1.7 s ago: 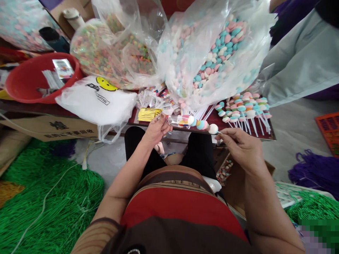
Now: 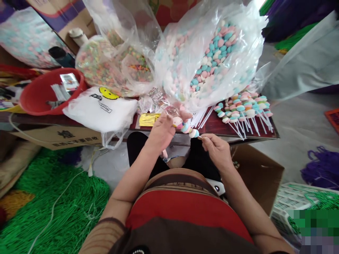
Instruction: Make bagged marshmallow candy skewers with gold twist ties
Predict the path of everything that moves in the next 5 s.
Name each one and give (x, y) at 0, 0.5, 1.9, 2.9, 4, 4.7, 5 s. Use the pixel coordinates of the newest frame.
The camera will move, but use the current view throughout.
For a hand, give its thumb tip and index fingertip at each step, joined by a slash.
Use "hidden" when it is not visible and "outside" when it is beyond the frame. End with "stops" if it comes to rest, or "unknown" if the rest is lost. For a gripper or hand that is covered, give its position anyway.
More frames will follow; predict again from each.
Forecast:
pastel marshmallow skewer with white tip: (187, 128) (180, 122) (181, 122) (171, 120) (176, 113) (174, 113) (182, 121)
clear printed candy sleeve: (171, 114) (168, 95) (171, 104) (164, 111) (175, 112) (173, 113) (182, 120)
left hand: (168, 109)/(174, 109) (170, 112)/(178, 110) (176, 120)/(180, 112) (167, 108)/(173, 102) (189, 129)/(186, 130) (187, 121)/(188, 132) (194, 135)/(189, 145)
right hand: (202, 137)/(199, 140) (191, 135)/(187, 139) (190, 137)/(185, 138) (186, 137)/(182, 139) (187, 134)/(184, 124) (184, 136)/(179, 135) (203, 129)/(194, 125)

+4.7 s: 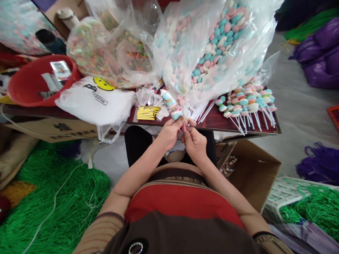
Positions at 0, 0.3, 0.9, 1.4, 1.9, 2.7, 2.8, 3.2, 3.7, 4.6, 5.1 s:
pastel marshmallow skewer with white tip: (173, 107) (181, 115) (202, 119) (199, 115) (132, 100) (136, 101) (136, 102) (137, 101) (137, 101) (164, 101) (172, 103)
clear printed candy sleeve: (172, 106) (181, 114) (202, 119) (199, 115) (132, 98) (136, 100) (136, 100) (137, 100) (137, 100) (164, 99) (172, 101)
gold twist tie: hidden hidden hidden hidden hidden hidden hidden (154, 108) (164, 107) (166, 110) (170, 115)
left hand: (186, 114)/(188, 126) (194, 129)/(188, 139) (197, 130)/(191, 135) (188, 126)/(185, 131) (136, 102)/(139, 109) (140, 104)/(144, 111) (140, 104)/(144, 111) (140, 104)/(143, 113) (141, 105)/(144, 112) (165, 108)/(163, 117) (170, 112)/(169, 120)
right hand: (183, 130)/(178, 129) (204, 123)/(193, 119) (197, 120)/(194, 117) (192, 114)/(194, 113) (166, 107)/(162, 108) (161, 107)/(160, 110) (162, 106)/(161, 110) (160, 109)/(158, 111) (174, 108)/(170, 110) (172, 116)/(170, 111) (173, 115)/(173, 119)

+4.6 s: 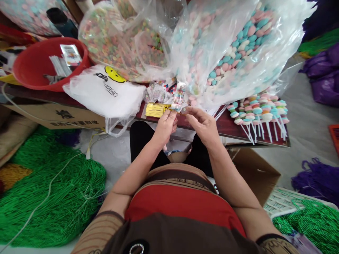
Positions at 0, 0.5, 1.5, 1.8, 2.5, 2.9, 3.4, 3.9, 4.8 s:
pastel marshmallow skewer with white tip: (179, 99) (186, 102) (193, 107) (190, 104) (194, 135) (186, 117) (215, 147) hidden hidden
clear printed candy sleeve: (179, 97) (186, 100) (194, 105) (191, 102) (194, 135) (186, 116) (215, 147) hidden hidden
gold twist tie: (179, 109) (182, 114) (189, 120) (186, 116) (183, 122) (182, 127) hidden hidden hidden
left hand: (179, 107)/(175, 116) (183, 112)/(180, 119) (189, 116)/(188, 127) unknown
right hand: (185, 116)/(183, 110) (186, 116)/(185, 119) (188, 118)/(188, 121) (186, 116)/(187, 121) (188, 114)/(191, 117) (185, 119)/(188, 122) (203, 133)/(206, 135) unknown

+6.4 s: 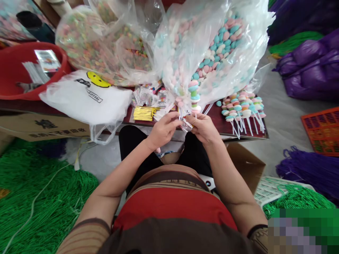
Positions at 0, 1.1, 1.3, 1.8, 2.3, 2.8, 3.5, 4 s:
pastel marshmallow skewer with pink tip: (195, 98) (202, 105) (205, 106) (210, 115) (206, 126) (204, 129) stops
clear printed candy sleeve: (184, 121) (180, 125) (180, 124) (169, 121) (175, 124) (175, 125) (176, 125) (178, 127)
left hand: (178, 125)/(182, 122) (174, 117)/(171, 127) (177, 120)/(172, 128) (156, 114)/(159, 124) (162, 117)/(165, 125) (164, 117)/(170, 126) (164, 117)/(168, 127) (168, 118)/(171, 128)
right hand: (184, 116)/(190, 121) (188, 114)/(187, 123) (188, 113)/(189, 123) (215, 129)/(210, 132) (223, 131)/(218, 128) (219, 132)/(215, 131) (215, 131)/(214, 130) (220, 131)/(215, 132)

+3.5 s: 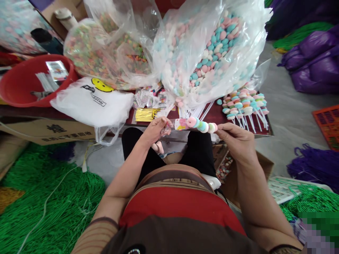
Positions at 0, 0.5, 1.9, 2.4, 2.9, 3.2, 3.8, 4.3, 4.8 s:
pastel marshmallow skewer with pink tip: (203, 126) (202, 128) (189, 129) (197, 94) (180, 101) (178, 102) (172, 95) (167, 103) (184, 98)
clear printed candy sleeve: (175, 125) (178, 127) (181, 126) (194, 58) (164, 71) (166, 75) (162, 79) (160, 93) (182, 91)
left hand: (163, 118)/(168, 127) (168, 119)/(171, 128) (181, 132)/(181, 131) (209, 141)/(217, 146) (185, 68)/(186, 75) (180, 78)/(181, 81) (175, 87)/(183, 78) (176, 85)/(175, 95) (177, 98)/(183, 88)
right hand: (214, 130)/(213, 129) (219, 130)/(215, 130) (207, 130)/(204, 132) (198, 114)/(192, 116) (190, 118)/(187, 121) (185, 123)/(185, 122) (187, 126)/(183, 126) (183, 127)/(179, 128) (190, 128)/(182, 129)

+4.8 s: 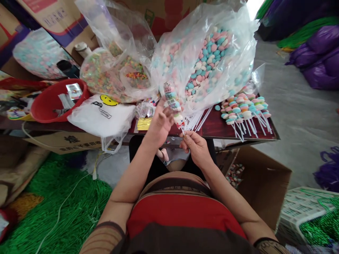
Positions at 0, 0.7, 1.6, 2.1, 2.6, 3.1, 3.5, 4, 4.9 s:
pastel marshmallow skewer with pink tip: (175, 109) (176, 104) (170, 111) (171, 109) (193, 119) (191, 121) (189, 118) (191, 118) (195, 129)
clear printed candy sleeve: (173, 103) (176, 103) (169, 110) (170, 107) (193, 119) (191, 121) (189, 118) (191, 120) (196, 128)
left hand: (164, 112)/(174, 100) (184, 124)/(183, 128) (177, 118)/(183, 121) (180, 118)/(181, 119) (189, 133)/(188, 139) unknown
right hand: (184, 135)/(179, 137) (185, 130)/(181, 134) (182, 133)/(178, 127) (181, 133)/(177, 131) (202, 101)/(193, 93) (199, 105)/(191, 96) (193, 112)/(191, 99) (195, 109)/(193, 97) (194, 123)/(189, 118)

